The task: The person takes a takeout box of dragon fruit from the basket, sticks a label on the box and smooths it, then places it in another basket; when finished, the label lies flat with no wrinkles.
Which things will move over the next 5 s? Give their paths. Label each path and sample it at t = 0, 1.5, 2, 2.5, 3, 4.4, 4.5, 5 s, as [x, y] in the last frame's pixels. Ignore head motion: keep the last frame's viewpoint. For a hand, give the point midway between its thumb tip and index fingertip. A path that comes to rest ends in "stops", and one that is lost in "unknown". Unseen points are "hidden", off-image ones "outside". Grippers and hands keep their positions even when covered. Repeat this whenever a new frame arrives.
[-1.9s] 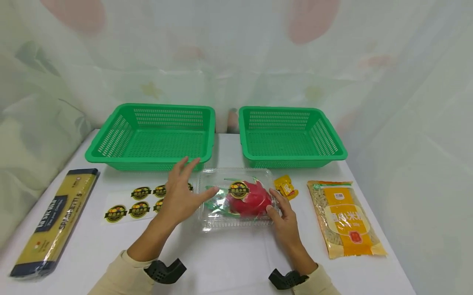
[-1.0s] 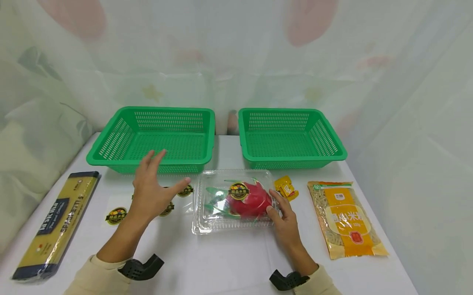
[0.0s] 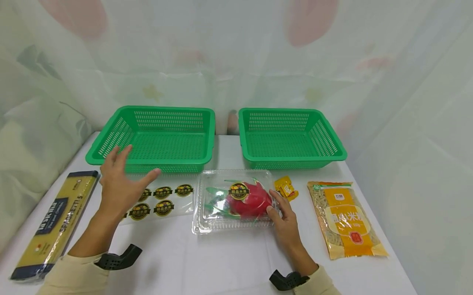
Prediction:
clear plastic takeout box with dragon fruit: [234, 201] [234, 201] [234, 201] [234, 201] [234, 200] [235, 195] [236, 194] [234, 176]
left hand: [136, 158] [107, 151] [106, 147] stops
right hand: [264, 200] [265, 200] [264, 200] [264, 200] [265, 199] [274, 190] [275, 188] [276, 169]

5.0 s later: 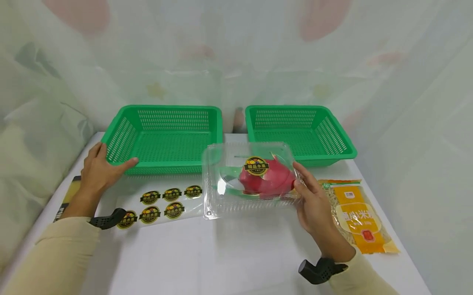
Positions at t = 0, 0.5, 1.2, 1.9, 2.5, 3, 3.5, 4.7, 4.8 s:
clear plastic takeout box with dragon fruit: [250, 179] [248, 160] [227, 137] [197, 121] [178, 116] [168, 118] [162, 125] [148, 138] [149, 138]
right hand: [291, 170] [290, 151] [271, 126] [238, 108] [216, 104] [201, 106] [191, 111] [173, 124] [172, 124]

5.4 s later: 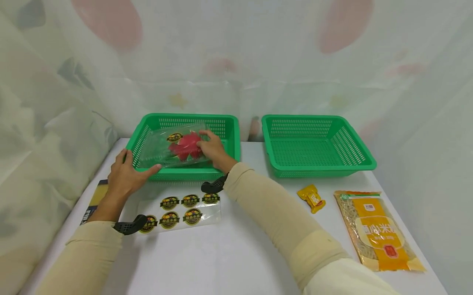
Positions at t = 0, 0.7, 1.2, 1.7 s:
right hand: [192, 137] [197, 144] [200, 145] [208, 141]

